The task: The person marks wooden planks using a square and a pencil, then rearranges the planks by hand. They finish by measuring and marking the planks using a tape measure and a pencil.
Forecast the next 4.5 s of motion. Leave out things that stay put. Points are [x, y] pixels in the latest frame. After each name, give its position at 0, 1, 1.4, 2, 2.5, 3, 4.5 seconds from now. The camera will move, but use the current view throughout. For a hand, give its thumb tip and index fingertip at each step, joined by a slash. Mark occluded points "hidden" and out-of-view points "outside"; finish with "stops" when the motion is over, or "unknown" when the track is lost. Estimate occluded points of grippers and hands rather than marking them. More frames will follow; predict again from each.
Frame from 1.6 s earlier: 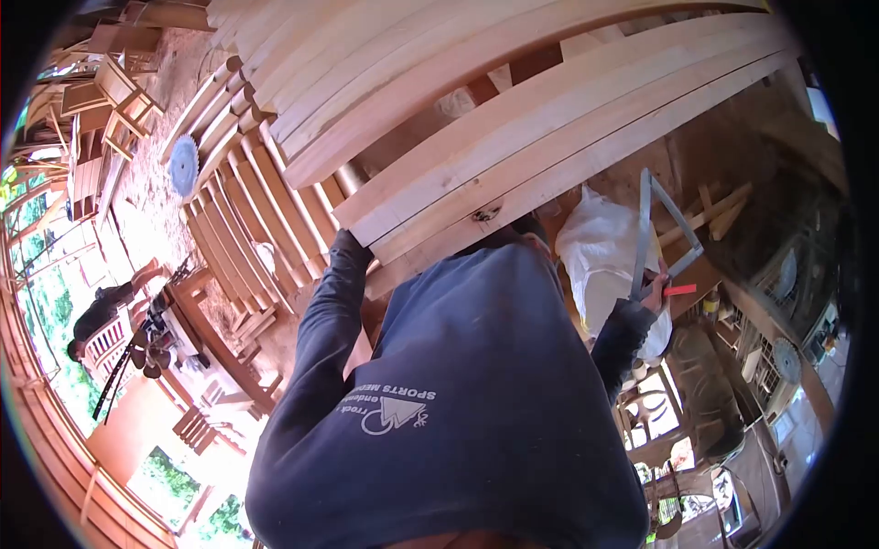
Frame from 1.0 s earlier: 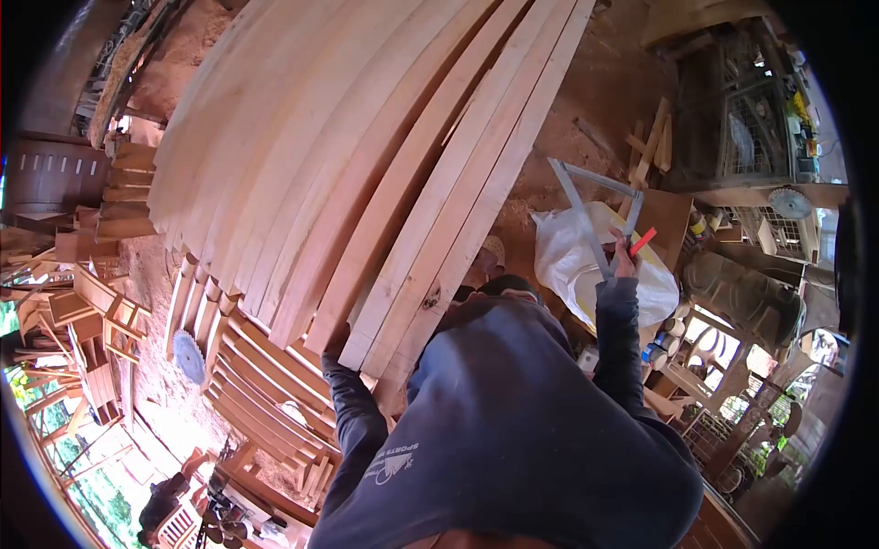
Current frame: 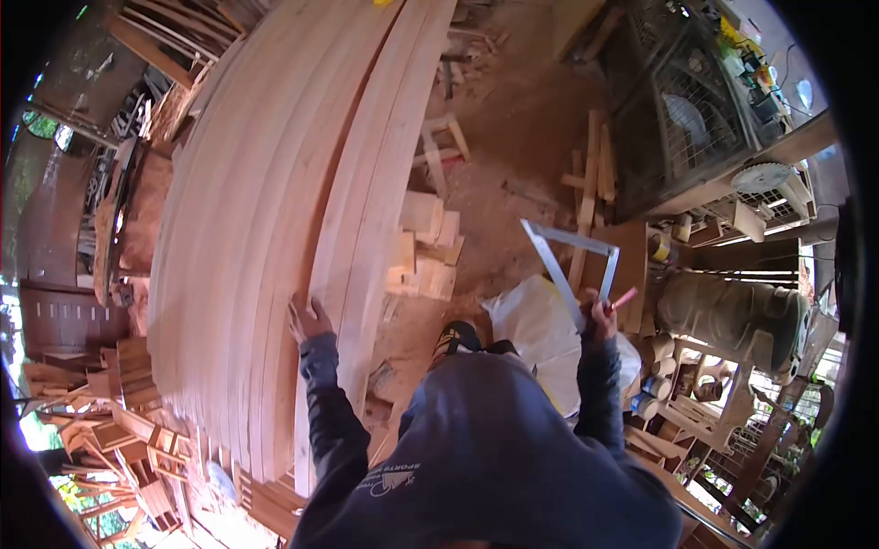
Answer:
metal triangular square: [573, 264] [559, 25] outside outside hidden hidden outside
red carpenter pencil: [622, 299] [604, 52] outside outside hidden hidden outside
long wooden plank: [299, 233] [375, 79] stops
bunch of three long wooden planks: [360, 226] [360, 226] [360, 226] [428, 0] outside [433, 12] outside
left hand: [311, 300]/[296, 293] [400, 17]/[393, 25] outside/[405, 1] outside/[408, 0] outside outside outside
right hand: [595, 303]/[588, 291] [593, 53]/[594, 59] outside outside outside outside outside

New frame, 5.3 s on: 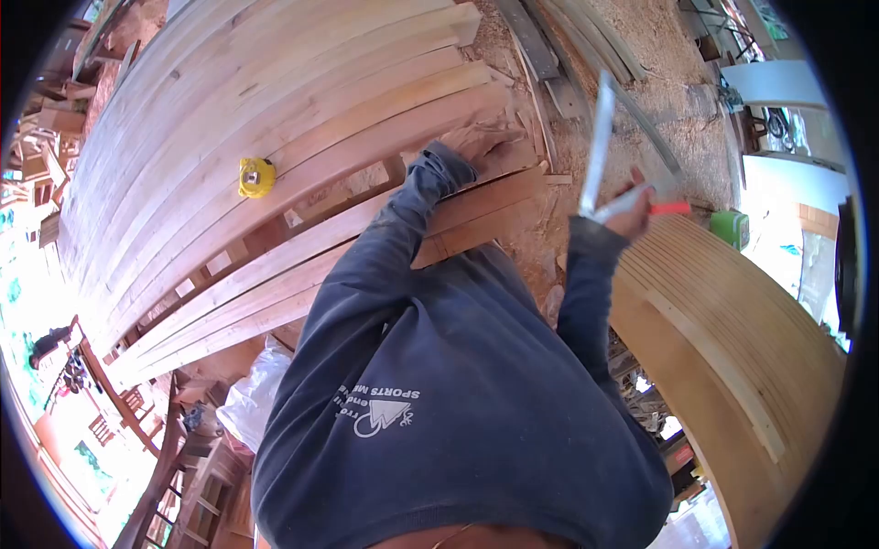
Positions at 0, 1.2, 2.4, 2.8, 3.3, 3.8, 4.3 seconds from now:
metal triangular square: [625, 154] [413, 116] [429, 105] [433, 86] [436, 84] [433, 91] [434, 94]
red carpenter pencil: [668, 209] [533, 132] [435, 139] [442, 130] [443, 132] [527, 131] [543, 121]
bunch of three long wooden planks: [295, 274] [280, 275] [276, 281] stops
left hand: [494, 135]/[501, 116] [401, 168]/[397, 148] [422, 179]/[426, 163] [421, 147]/[421, 120] [432, 141]/[436, 117] [443, 136]/[437, 110] [436, 134]/[438, 112]
right hand: [651, 191]/[637, 172] [509, 133]/[493, 139] [462, 126]/[450, 118] [469, 126]/[460, 121] [470, 130]/[458, 122] [510, 116]/[504, 108] [540, 102]/[511, 102]

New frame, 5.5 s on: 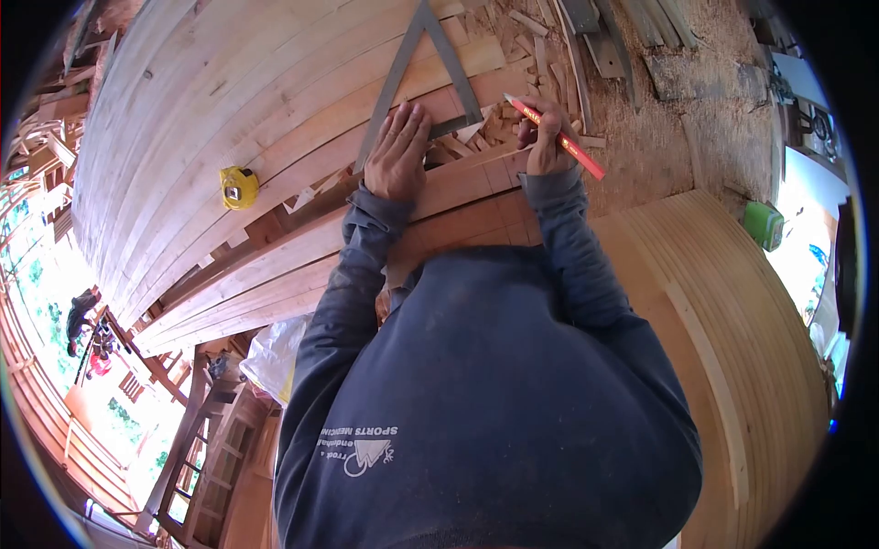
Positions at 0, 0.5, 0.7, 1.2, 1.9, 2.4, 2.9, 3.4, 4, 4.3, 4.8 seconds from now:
red carpenter pencil: [555, 136] [553, 134] [555, 134] [557, 126] [536, 119] [521, 112] [466, 25] [463, 13] [469, 16] [472, 17] [490, 65]
left hand: [419, 139]/[427, 115] [417, 141]/[428, 115] [418, 141]/[428, 116] [420, 157]/[419, 124] [415, 142]/[424, 109] stops
right hand: [554, 115]/[521, 101] [552, 111]/[520, 99] [556, 113]/[524, 100] [543, 104]/[532, 86] [522, 96]/[512, 84] [488, 81]/[489, 75] [435, 10]/[434, 4] [430, 2]/outside [429, 2]/outside [432, 8]/[433, 1] [449, 42]/[449, 35]

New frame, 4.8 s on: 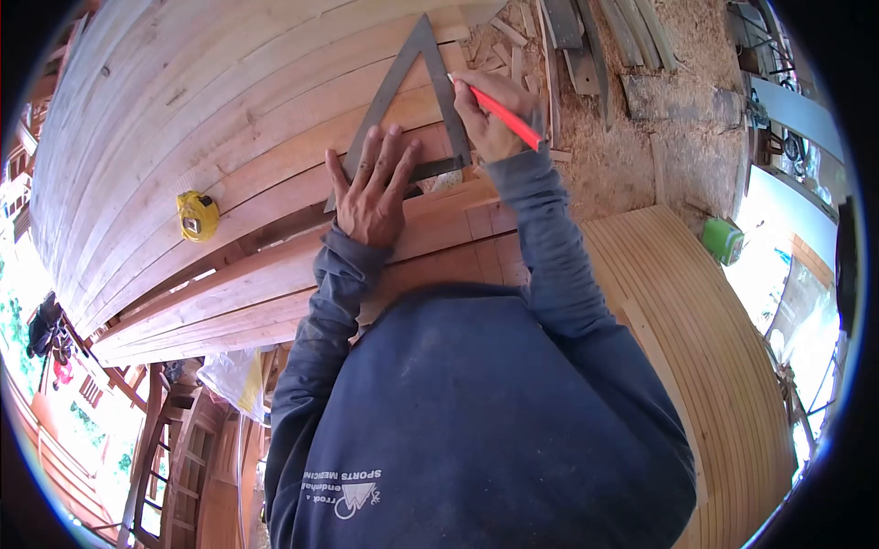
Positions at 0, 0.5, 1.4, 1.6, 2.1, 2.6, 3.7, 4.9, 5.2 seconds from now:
metal triangular square: [413, 110] [415, 101] [415, 123] [412, 123] [401, 127] [390, 129] stops
red carpenter pencil: [497, 113] [467, 102] [512, 159] [546, 170] [537, 163] [520, 163] [499, 156] [478, 120] [493, 139]
left hand: [398, 182]/[412, 140] [400, 180]/[413, 139] [402, 183]/[413, 142] [401, 183]/[412, 143] [384, 185]/[400, 150] [379, 190]/[387, 154] stops
right hand: [455, 78]/[456, 70] [456, 97]/[462, 96] [475, 131]/[474, 120] [501, 135]/[501, 123] [502, 126]/[501, 113] [485, 131]/[482, 118] [460, 128]/[459, 113] [437, 105]/[437, 98] [450, 111]/[451, 102]

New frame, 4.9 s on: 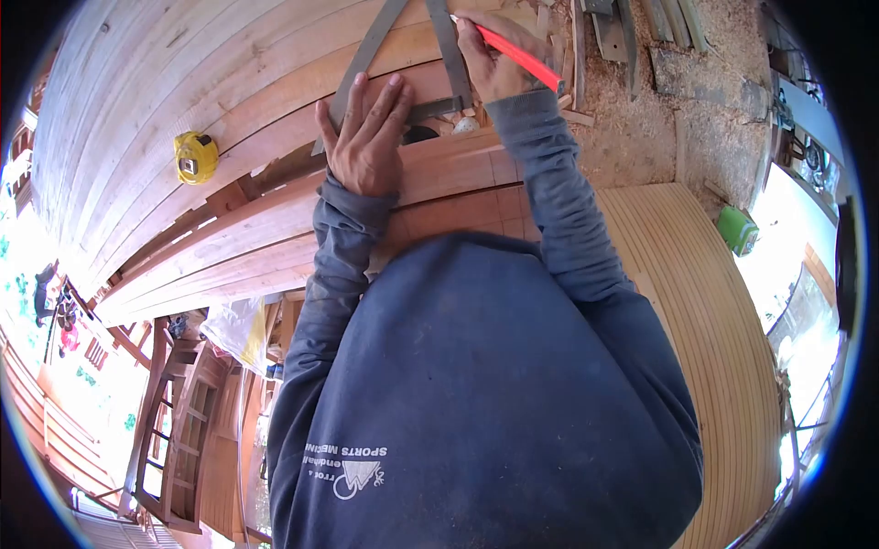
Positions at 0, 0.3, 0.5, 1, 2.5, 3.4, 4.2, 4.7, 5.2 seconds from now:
metal triangular square: [411, 58] [412, 57] [409, 51] [408, 50] [409, 52] [405, 58] [316, 97] stops
red carpenter pencil: [511, 54] [527, 74] [499, 19] outside [510, 51] [497, 5] [544, 90] [464, 92] [449, 94]
left hand: [397, 125]/[409, 89] [392, 124]/[408, 89] [389, 123]/[407, 87] [383, 123]/[405, 85] [383, 123]/[407, 86] [384, 124]/[407, 89] [299, 157]/[313, 121] stops
right hand: [465, 33]/[466, 27] [480, 40]/[481, 31] outside outside [457, 16]/[463, 11] outside [490, 59]/[486, 47] [407, 73]/[407, 64] [393, 75]/[392, 65]

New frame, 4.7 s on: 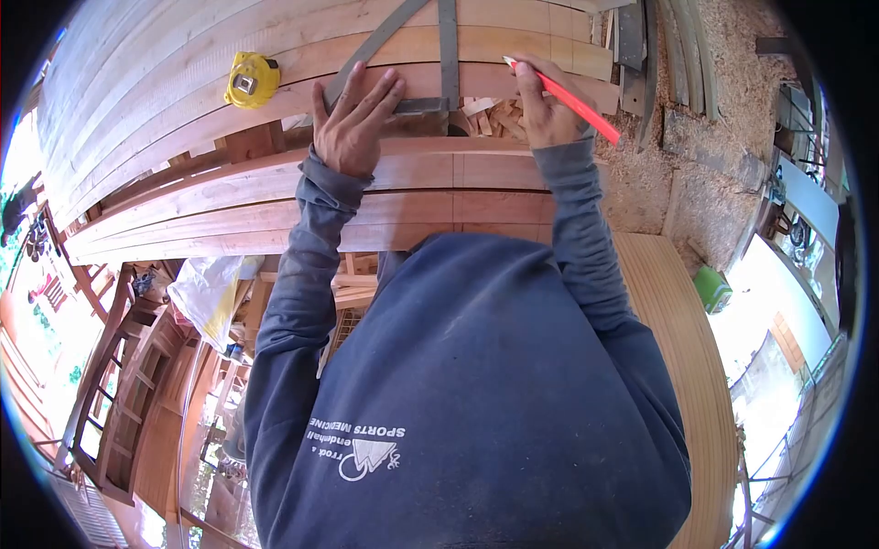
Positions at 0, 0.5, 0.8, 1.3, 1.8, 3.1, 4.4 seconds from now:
red carpenter pencil: [563, 99] [551, 96] [542, 77] [529, 28] [526, 31] [500, 2] [546, 91]
right hand: [521, 67]/[520, 59] [509, 63]/[506, 55] [497, 44]/[494, 38] [489, 1]/outside [485, 4]/[480, 2] outside [510, 62]/[508, 52]

